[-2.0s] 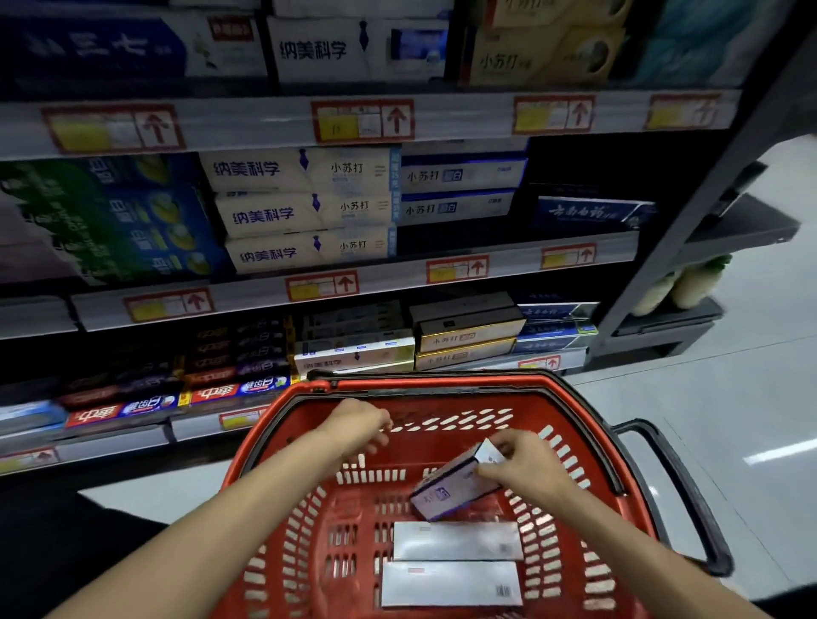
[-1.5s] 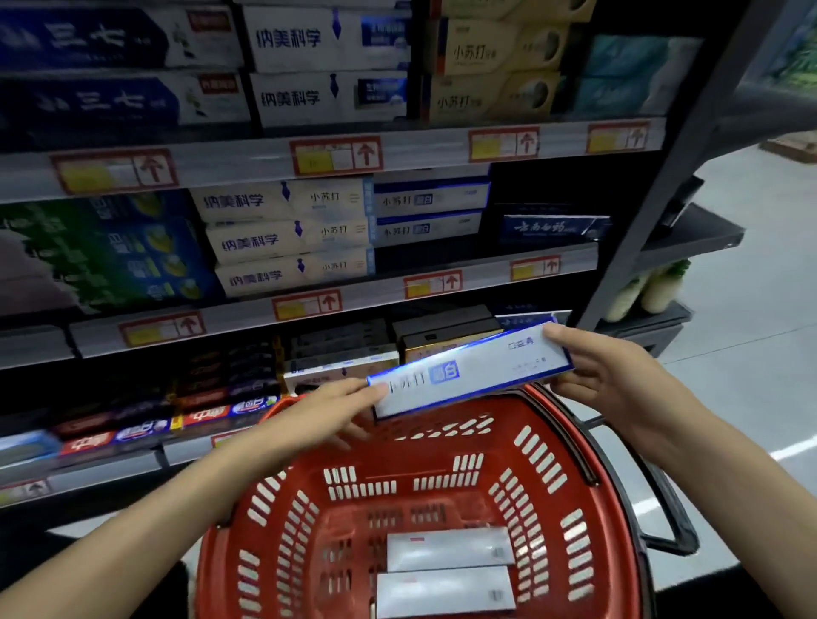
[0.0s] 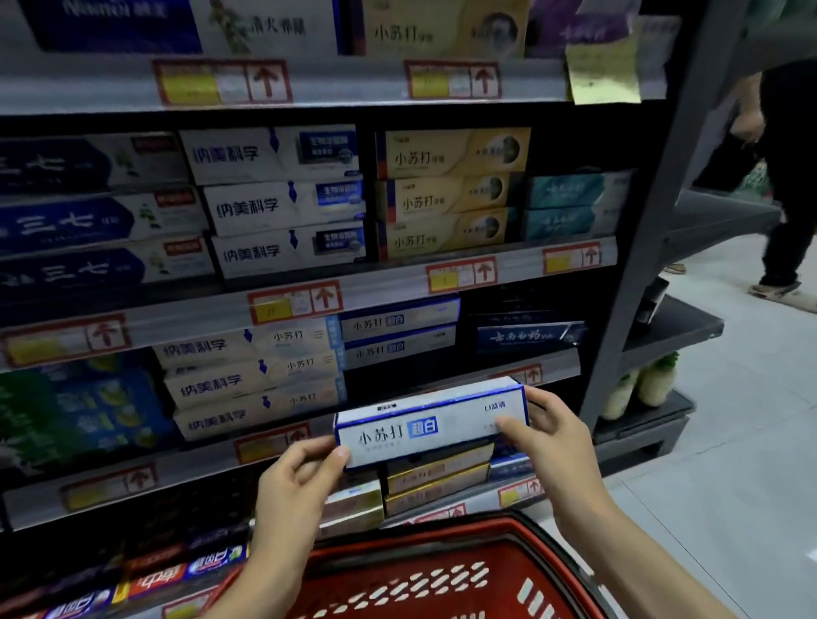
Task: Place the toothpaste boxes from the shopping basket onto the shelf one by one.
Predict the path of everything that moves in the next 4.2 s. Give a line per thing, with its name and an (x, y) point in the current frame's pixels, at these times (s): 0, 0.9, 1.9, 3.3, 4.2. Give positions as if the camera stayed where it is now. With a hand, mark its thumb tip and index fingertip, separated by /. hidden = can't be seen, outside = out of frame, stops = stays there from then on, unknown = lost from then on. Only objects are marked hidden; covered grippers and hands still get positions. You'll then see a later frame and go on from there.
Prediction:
white and blue toothpaste box: (430, 422) (417, 363) stops
left hand: (343, 452)/(342, 446) (359, 393)/(355, 382) (334, 407)/(358, 392) (325, 591)/(345, 599) (349, 562)/(361, 600)
right hand: (501, 422)/(510, 390) (463, 361)/(471, 364) (445, 402)/(464, 362) outside (476, 551)/(462, 531)

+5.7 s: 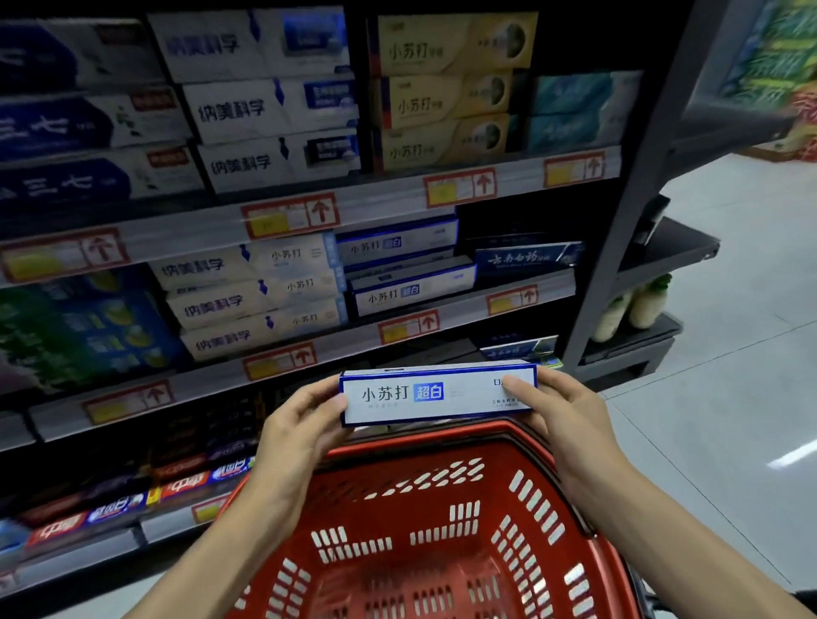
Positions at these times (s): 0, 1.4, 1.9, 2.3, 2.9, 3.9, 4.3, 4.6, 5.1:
white and blue toothpaste box: (439, 393) (442, 312) (444, 269) (427, 265) (426, 254) (419, 257) stops
left hand: (343, 402)/(348, 383) (361, 339)/(360, 316) (370, 316)/(358, 263) (369, 293)/(361, 270) (357, 286)/(349, 265) (364, 301)/(350, 266) (373, 299)/(373, 271) (347, 305)/(363, 285) (357, 419)/(377, 418)
right hand: (505, 382)/(511, 368) (505, 311)/(518, 289) (494, 270)/(501, 253) (477, 248)/(490, 240) (480, 232)/(485, 220) (468, 257)/(480, 242) (474, 261)/(503, 234) (466, 287)/(486, 264) (449, 505)/(449, 482)

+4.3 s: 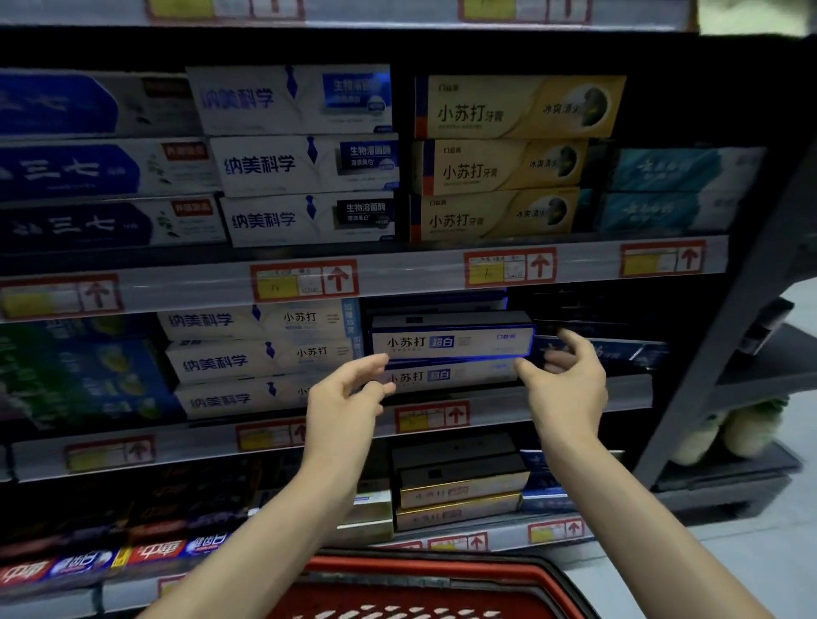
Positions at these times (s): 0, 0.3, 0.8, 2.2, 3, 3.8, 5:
white and blue toothpaste box: hidden hidden outside outside (401, 603) (478, 410) (454, 309)
left hand: (383, 389)/(389, 353) (341, 401)/(365, 379) (321, 567)/(347, 572) (329, 588)/(347, 605) (302, 565)/(303, 517) (361, 430)/(354, 388) (383, 352)/(363, 307)
right hand: (518, 355)/(560, 326) (500, 398)/(531, 368) outside outside (513, 589)/(507, 566) (573, 416)/(557, 384) (513, 303)/(526, 285)

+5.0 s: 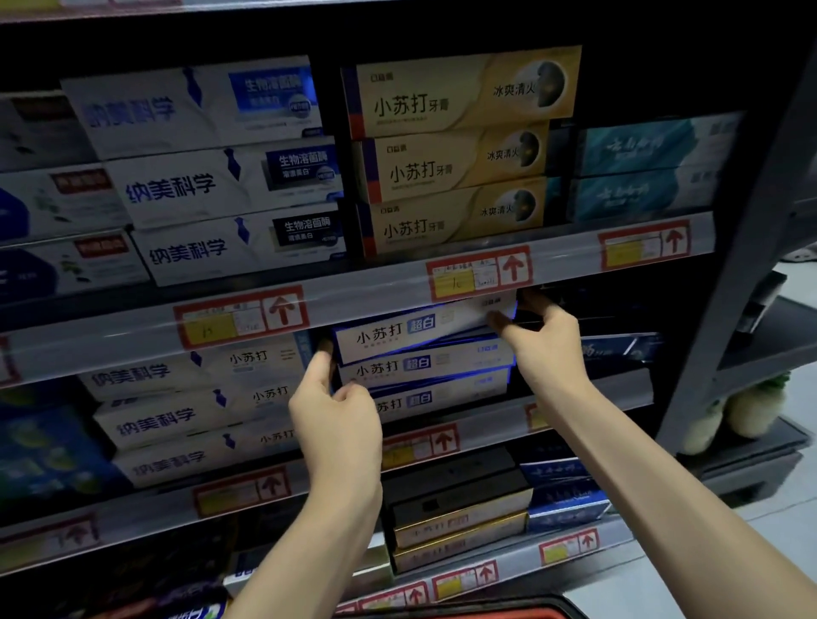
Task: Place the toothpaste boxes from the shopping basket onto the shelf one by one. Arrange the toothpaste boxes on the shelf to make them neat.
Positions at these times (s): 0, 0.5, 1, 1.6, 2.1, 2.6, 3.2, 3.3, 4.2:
left hand: (349, 386)/(322, 336) (342, 403)/(318, 345) (211, 454)/(236, 408) outside outside outside outside outside outside
right hand: (490, 310)/(502, 289) (496, 342)/(534, 300) (461, 455)/(499, 382) outside/(339, 555) outside outside outside outside outside

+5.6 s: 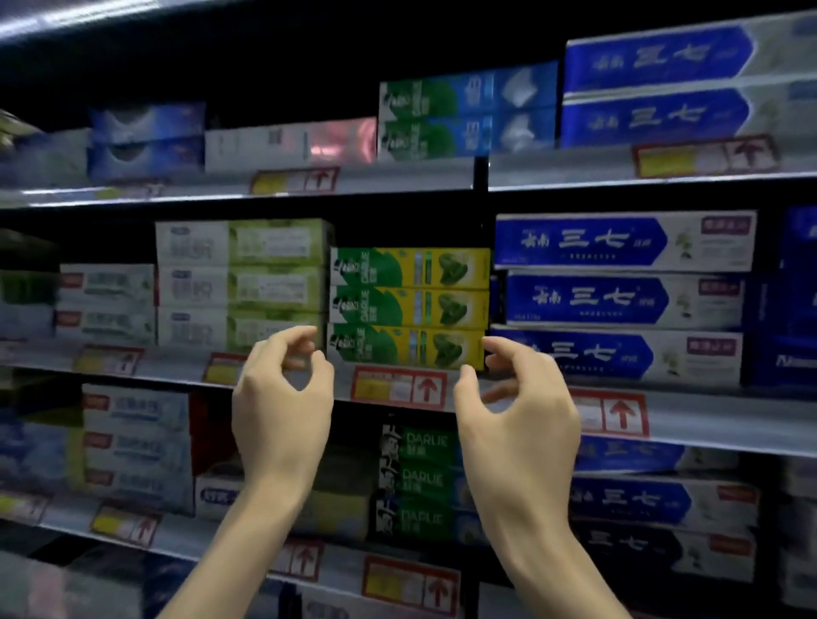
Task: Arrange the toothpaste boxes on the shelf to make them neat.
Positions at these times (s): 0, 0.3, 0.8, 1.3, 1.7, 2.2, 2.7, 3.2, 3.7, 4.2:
left hand: (316, 348)/(315, 329) (317, 315)/(310, 308) (320, 315)/(314, 315) (318, 320)/(313, 317) (321, 315)/(315, 308) (328, 284)/(336, 306) (326, 281)/(331, 287) (387, 264)/(389, 273) (527, 312)/(484, 305) (520, 315)/(476, 311)
right hand: (465, 364)/(484, 333) (460, 335)/(492, 303) (446, 326)/(498, 299) (451, 325)/(479, 311) (449, 320)/(493, 294) (444, 299)/(490, 267) (446, 303)/(475, 282) (489, 306)/(536, 252) (765, 321)/(798, 284) (700, 300)/(722, 274)

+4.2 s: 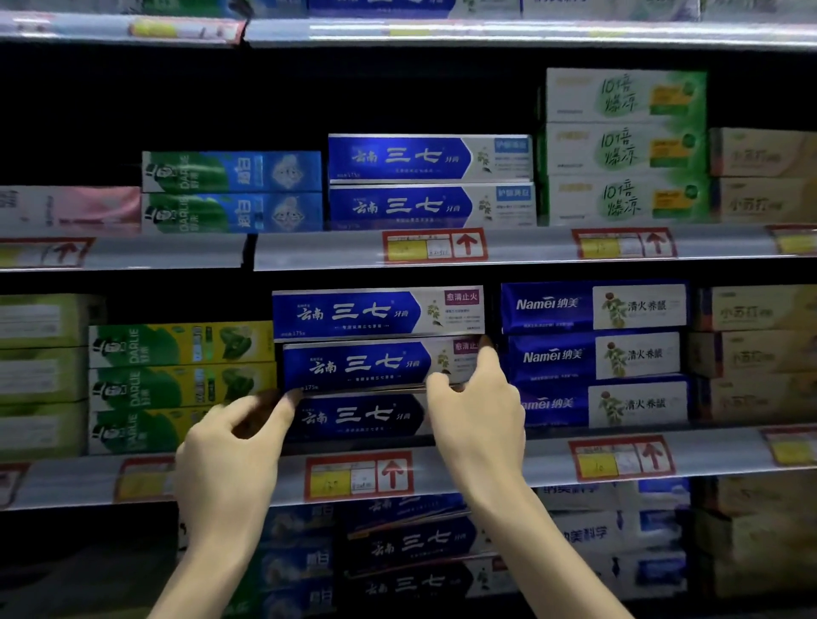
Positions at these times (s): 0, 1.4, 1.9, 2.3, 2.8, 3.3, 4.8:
left hand: (293, 393)/(263, 386) (288, 390)/(283, 381) (295, 393)/(282, 385) (282, 399)/(277, 390) (284, 407)/(273, 394) (280, 406)/(271, 391) (257, 323)/(237, 307)
right hand: (438, 370)/(465, 340) (448, 358)/(471, 323) (459, 382)/(478, 357) (461, 371)/(479, 327) (453, 356)/(485, 322) (465, 354)/(465, 341) (463, 346)/(470, 339)

